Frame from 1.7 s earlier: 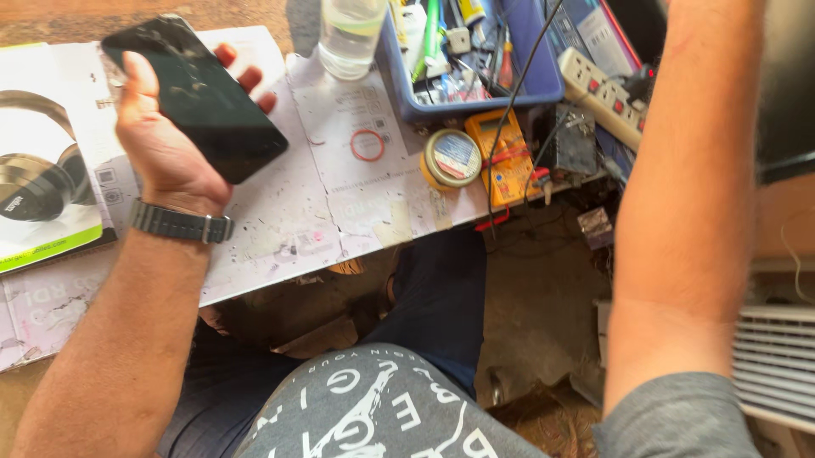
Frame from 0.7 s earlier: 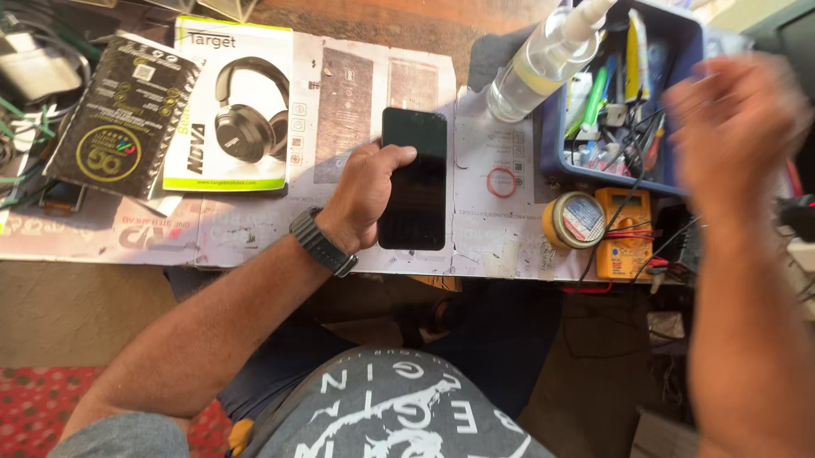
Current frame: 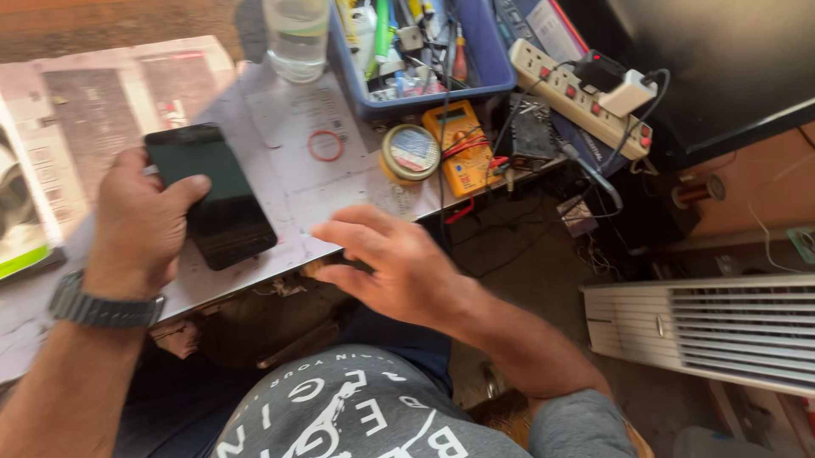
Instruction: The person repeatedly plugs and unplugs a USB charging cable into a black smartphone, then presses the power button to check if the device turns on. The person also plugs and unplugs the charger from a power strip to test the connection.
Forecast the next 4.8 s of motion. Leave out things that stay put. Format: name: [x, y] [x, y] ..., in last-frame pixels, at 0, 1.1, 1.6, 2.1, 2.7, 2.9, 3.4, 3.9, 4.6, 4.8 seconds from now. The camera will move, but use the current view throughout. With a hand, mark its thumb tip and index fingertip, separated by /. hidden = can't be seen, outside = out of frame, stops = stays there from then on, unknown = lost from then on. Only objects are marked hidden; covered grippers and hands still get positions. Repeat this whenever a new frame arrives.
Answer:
black smartphone: [213, 195] [194, 203] [190, 206] [191, 203] [196, 204] [189, 203] [186, 203] [182, 204] [187, 205] [188, 206]
black power adapter: [599, 71] [587, 70] [586, 69] [587, 62] outside [512, 21] stops
white USB charger: [627, 94] [627, 94] [627, 94] [627, 94] [627, 94] [628, 91] [631, 84] [636, 79] [615, 62] [618, 62]
left hand: [204, 180]/[183, 156] [177, 197]/[161, 169] [174, 196]/[153, 168] [178, 193]/[157, 165] [180, 193]/[161, 166] [176, 194]/[151, 163] [173, 199]/[151, 170] stops
right hand: [330, 274]/[329, 231] [578, 103]/[588, 77] [580, 101]/[589, 73] [587, 89]/[584, 68] [530, 13]/[535, 4] [529, 10]/outside [618, 117]/[626, 80] [614, 92]/[624, 86] [599, 80]/[616, 66] [601, 79]/[617, 68]

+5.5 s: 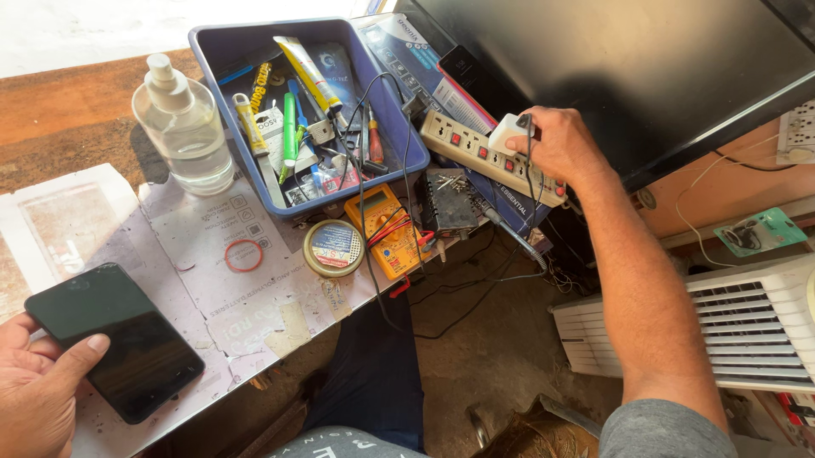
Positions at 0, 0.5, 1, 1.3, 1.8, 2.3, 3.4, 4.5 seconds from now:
black smartphone: [115, 341] [116, 339] [108, 339] [105, 340] [115, 341] [122, 335] [92, 340] [91, 343]
black power adapter: [416, 108] [416, 108] [416, 108] [416, 108] [415, 111] [445, 78] [560, 157] [546, 157]
left hand: [98, 338]/[72, 310] [98, 340]/[69, 309] [90, 337]/[59, 308] [83, 338]/[57, 313] [92, 337]/[74, 309] [101, 336]/[80, 303] [71, 340]/[52, 348] [72, 345]/[58, 346]
right hand: [508, 145]/[519, 129] [509, 150]/[516, 131] [549, 168]/[550, 157] [563, 132]/[564, 119] [438, 120]/[416, 91] [450, 86]/[443, 75] [560, 177]/[569, 150] [546, 173]/[549, 147]

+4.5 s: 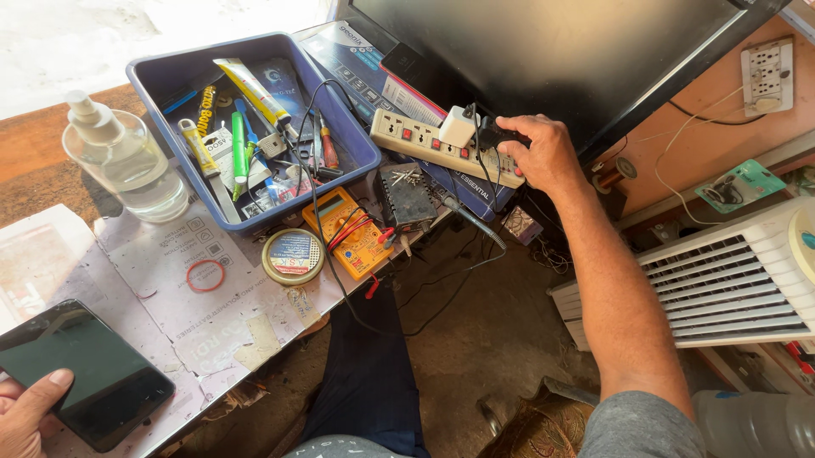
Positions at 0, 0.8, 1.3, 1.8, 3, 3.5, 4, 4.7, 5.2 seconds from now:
black smartphone: [81, 374] [94, 366] [82, 379] [76, 364] [89, 358] [84, 364] [95, 364] [94, 366] outside
black USB charging cable: [323, 244] [323, 244] [323, 244] [487, 186] [493, 234] [325, 244] [325, 244] [329, 242] [276, 256]
left hand: [62, 378]/[50, 381] [72, 370]/[39, 348] [60, 379]/[28, 358] [54, 366]/[35, 378] [65, 359]/[49, 326] [57, 366]/[46, 331] [69, 364]/[55, 328] [65, 367]/[51, 331] outside
right hand: [502, 148]/[500, 122] [498, 151]/[495, 124] [545, 185]/[552, 171] [490, 200]/[497, 187] [510, 243]/[519, 235] [311, 88]/[318, 76] [313, 70]/[319, 71] [301, 167]/[310, 154] [291, 210]/[273, 186]

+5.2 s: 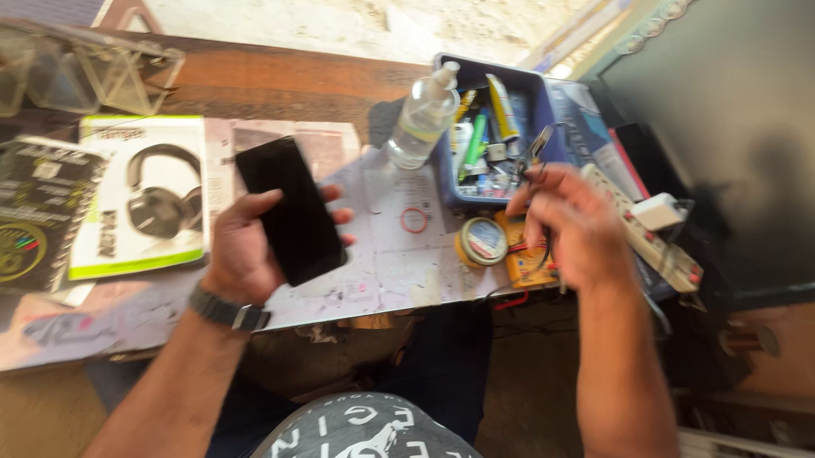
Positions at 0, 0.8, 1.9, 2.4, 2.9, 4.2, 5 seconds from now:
black smartphone: [292, 210] [307, 230] [330, 243] [329, 236] [318, 227] [308, 248] [252, 273]
black USB charging cable: [540, 229] [394, 308] [385, 310] [389, 313] [397, 314] [398, 299] [295, 322]
left hand: [273, 195]/[312, 182] [283, 209]/[327, 199] [297, 217]/[339, 215] [296, 210]/[339, 205] [290, 211]/[330, 193] [266, 218]/[307, 215] [174, 237]/[244, 249]
right hand: [535, 204]/[527, 181] [395, 301]/[385, 304] [387, 287]/[377, 299] [386, 286]/[377, 299] [388, 284]/[383, 302] [396, 305]/[398, 295] [307, 322]/[314, 306]

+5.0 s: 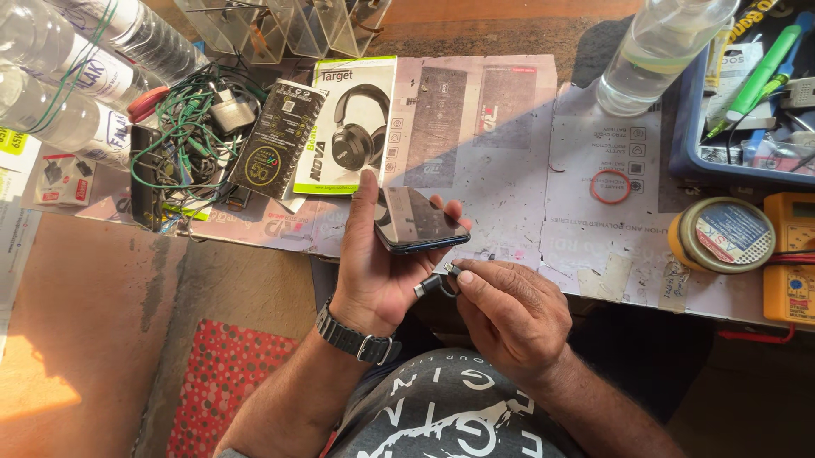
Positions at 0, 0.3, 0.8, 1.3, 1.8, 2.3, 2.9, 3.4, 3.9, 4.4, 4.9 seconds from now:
black smartphone: [418, 219] [365, 238] [320, 292] [268, 330] [272, 322] [312, 294] [314, 273] [327, 260] [337, 251] [346, 236] [369, 219]
black USB charging cable: [446, 279] [467, 311] [459, 297] [379, 368] [358, 363] [359, 331] [376, 315] [391, 307] [396, 301] [407, 289] [426, 279]
left hand: [357, 175]/[415, 194] [294, 202]/[357, 214] [244, 272]/[315, 272] [193, 322]/[263, 320] [211, 315]/[264, 299] [266, 283]/[304, 257] [296, 266]/[322, 236] [323, 254]/[339, 223] [337, 248]/[347, 213] [347, 233]/[355, 195] [373, 219]/[380, 179]
right hand: [455, 283]/[461, 272] [454, 309]/[456, 290] [457, 316]/[459, 305] [393, 372]/[384, 355] [370, 358]/[364, 348] [370, 335]/[369, 324] [387, 316]/[385, 309] [403, 307]/[399, 299] [409, 305]/[407, 298] [416, 294]/[416, 290] [433, 284]/[436, 278]

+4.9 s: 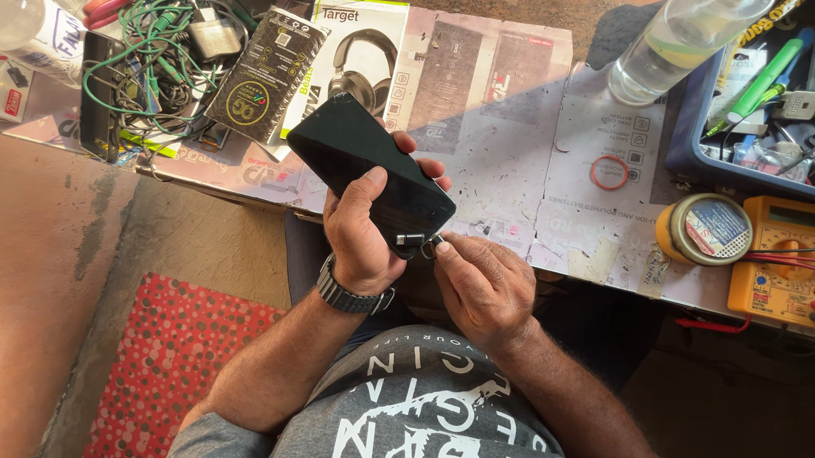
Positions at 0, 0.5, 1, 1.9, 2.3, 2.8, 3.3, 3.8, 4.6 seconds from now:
black smartphone: [371, 173] [390, 165] [454, 123] [516, 95] [515, 95] [516, 92] [514, 96] stops
black USB charging cable: [428, 244] [439, 241] [492, 241] [511, 224] [511, 220] stops
left hand: [377, 173]/[386, 130] [399, 170]/[410, 123] [449, 129]/[486, 82] [512, 66]/[576, 31] [508, 70]/[576, 33] [505, 61]/[577, 24] [503, 65]/[573, 31] stops
right hand: [433, 250]/[440, 244] [442, 245]/[451, 239] [531, 192]/[519, 172] [538, 165]/[526, 155] [538, 167]/[527, 156] [539, 163]/[530, 153] [542, 167]/[534, 155] stops

